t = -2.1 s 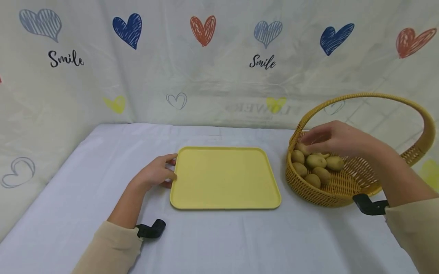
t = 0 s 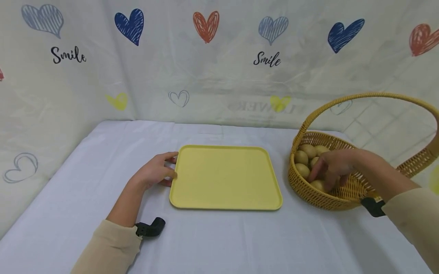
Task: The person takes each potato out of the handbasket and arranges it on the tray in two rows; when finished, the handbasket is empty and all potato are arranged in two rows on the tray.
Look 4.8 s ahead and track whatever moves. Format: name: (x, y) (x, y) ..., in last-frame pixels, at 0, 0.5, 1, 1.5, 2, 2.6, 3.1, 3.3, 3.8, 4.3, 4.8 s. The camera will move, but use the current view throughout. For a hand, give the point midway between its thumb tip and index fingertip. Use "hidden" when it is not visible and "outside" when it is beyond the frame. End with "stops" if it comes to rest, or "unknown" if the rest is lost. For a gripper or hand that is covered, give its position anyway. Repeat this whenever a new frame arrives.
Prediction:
small yellow-brown potato: (318, 186) (316, 186) (313, 181) (313, 174) (312, 164) (301, 160) (286, 159) (281, 157) (268, 151) (256, 145) (242, 139)
right hand: (326, 185) (326, 187) (322, 181) (323, 172) (320, 162) (310, 157) (294, 157) (289, 155) (275, 149) (263, 143) (250, 138)

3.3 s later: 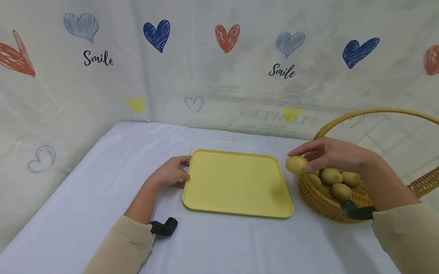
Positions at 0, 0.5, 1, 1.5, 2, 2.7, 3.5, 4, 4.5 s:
small yellow-brown potato: (296, 164) (283, 157) (271, 151) (258, 145) (245, 145) (222, 144) (208, 155) (206, 157) (207, 158)
right hand: (303, 163) (290, 156) (277, 150) (265, 144) (252, 144) (228, 144) (212, 153) stops

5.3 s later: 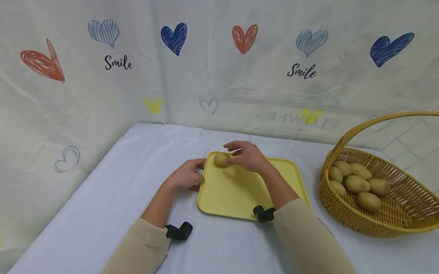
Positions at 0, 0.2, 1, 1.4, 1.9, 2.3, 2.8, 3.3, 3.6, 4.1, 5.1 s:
right hand: (230, 155) (231, 154) (246, 151) (255, 150) (272, 147) (288, 150) (306, 152) (319, 151) (327, 153) (340, 157) (348, 165)

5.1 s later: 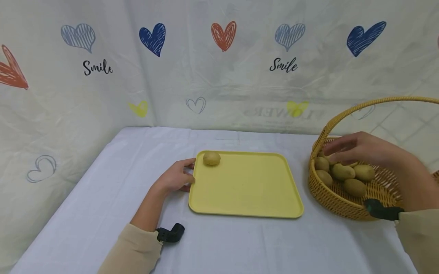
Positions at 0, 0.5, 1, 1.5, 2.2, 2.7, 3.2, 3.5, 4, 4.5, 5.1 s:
small yellow-brown potato: (324, 177) (324, 177) (324, 177) (323, 178) (322, 178) (326, 178) (325, 174) (326, 171) (325, 168) (323, 164) (314, 161)
right hand: (332, 155) (332, 170) (331, 176) (328, 177) (328, 179) (332, 175) (333, 170) (335, 168) (336, 165) (333, 161) (325, 159)

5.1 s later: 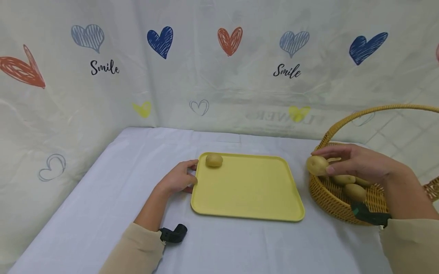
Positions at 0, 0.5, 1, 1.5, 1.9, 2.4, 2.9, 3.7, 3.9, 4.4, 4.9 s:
small yellow-brown potato: (317, 165) (313, 167) (303, 163) (295, 161) (286, 160) (276, 157) (264, 155) (245, 161) (240, 163) (234, 162) (234, 161)
right hand: (327, 163) (322, 164) (312, 161) (303, 159) (294, 158) (283, 155) (272, 154) (252, 159) (246, 161) (239, 161) (239, 160)

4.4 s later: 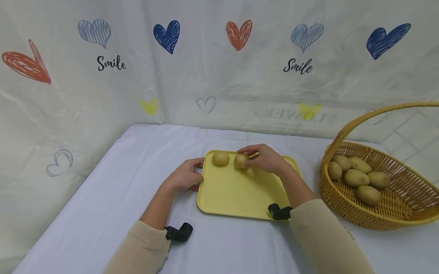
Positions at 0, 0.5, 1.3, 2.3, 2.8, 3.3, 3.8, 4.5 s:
right hand: (246, 160) (246, 158) (252, 156) (260, 150) (267, 147) (274, 147) (282, 146) (304, 149)

